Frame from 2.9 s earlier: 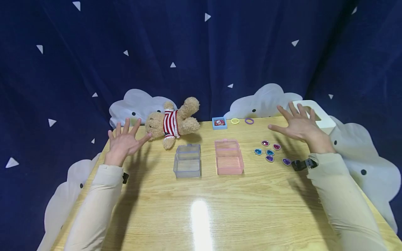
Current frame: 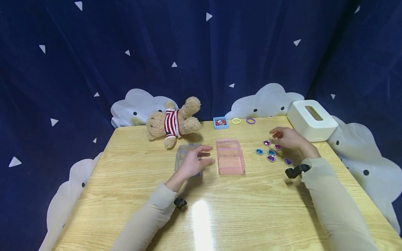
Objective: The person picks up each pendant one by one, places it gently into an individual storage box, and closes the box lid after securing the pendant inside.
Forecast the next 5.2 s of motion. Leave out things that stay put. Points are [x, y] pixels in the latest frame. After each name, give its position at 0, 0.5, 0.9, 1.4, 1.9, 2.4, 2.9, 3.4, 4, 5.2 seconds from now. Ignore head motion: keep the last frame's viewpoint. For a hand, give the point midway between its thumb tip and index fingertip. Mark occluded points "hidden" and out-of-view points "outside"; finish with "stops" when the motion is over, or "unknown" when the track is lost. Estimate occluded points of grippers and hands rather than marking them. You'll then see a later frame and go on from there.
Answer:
pink gem pendant: [266, 143] [266, 143] [266, 142] [266, 142] [265, 141] [259, 140] [249, 142] [240, 148] [235, 158] [235, 162]
left hand: [215, 154] [220, 157] [222, 158] stops
right hand: [271, 137] [270, 140] [269, 142] [268, 143] [266, 142] [261, 141] [251, 144] [243, 150] [238, 159] [237, 161]

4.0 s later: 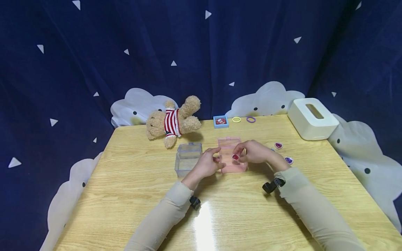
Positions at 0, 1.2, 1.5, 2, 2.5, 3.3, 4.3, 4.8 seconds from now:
pink gem pendant: [278, 146] [278, 146] [278, 146] hidden hidden [278, 144] [275, 141] [261, 141]
right hand: [238, 159] [237, 160] [240, 154] [252, 143] [269, 141] [279, 144] [274, 142] [262, 141]

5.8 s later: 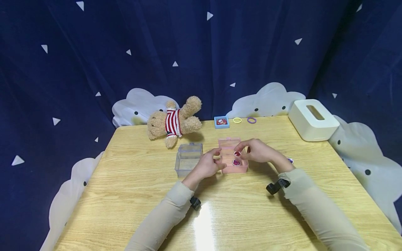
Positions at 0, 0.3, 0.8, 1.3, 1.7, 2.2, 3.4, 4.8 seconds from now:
pink gem pendant: [237, 153] [236, 157] [235, 161] [230, 168] stops
blue gem pendant: [260, 151] [260, 151] [260, 151] [260, 151] [260, 151] [260, 151] [259, 150] [234, 158]
right hand: [239, 155] [238, 159] [237, 161] [239, 157] [245, 146] [257, 145] [259, 150] [236, 159]

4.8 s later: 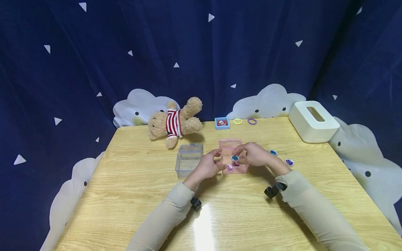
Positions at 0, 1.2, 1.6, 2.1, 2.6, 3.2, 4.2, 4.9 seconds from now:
left hand: [226, 157] [225, 157] [223, 156] [212, 154] [196, 155] [180, 156] [180, 163] [181, 162]
right hand: [236, 160] [239, 157] [243, 152] [251, 146] [261, 145] [270, 148] [272, 151] [273, 152]

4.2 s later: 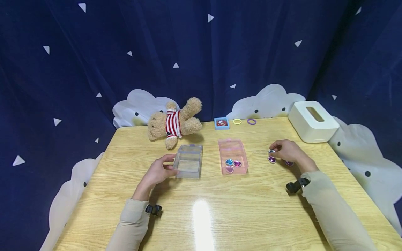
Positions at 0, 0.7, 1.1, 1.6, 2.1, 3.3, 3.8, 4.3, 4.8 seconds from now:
blue gem pendant: [272, 153] [273, 151] [271, 151] [266, 146] [254, 145] [214, 153] [200, 157] [195, 162] [193, 166]
right hand: [271, 152] [272, 152] [272, 152] [267, 147] [254, 146] [215, 154] [201, 158] [196, 164] [194, 166]

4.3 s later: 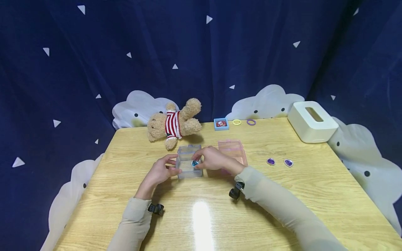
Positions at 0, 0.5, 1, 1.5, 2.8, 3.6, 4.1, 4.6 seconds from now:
right hand: [196, 165] [194, 167] [194, 167] [196, 161] [239, 150] [264, 155] [270, 161] [270, 162]

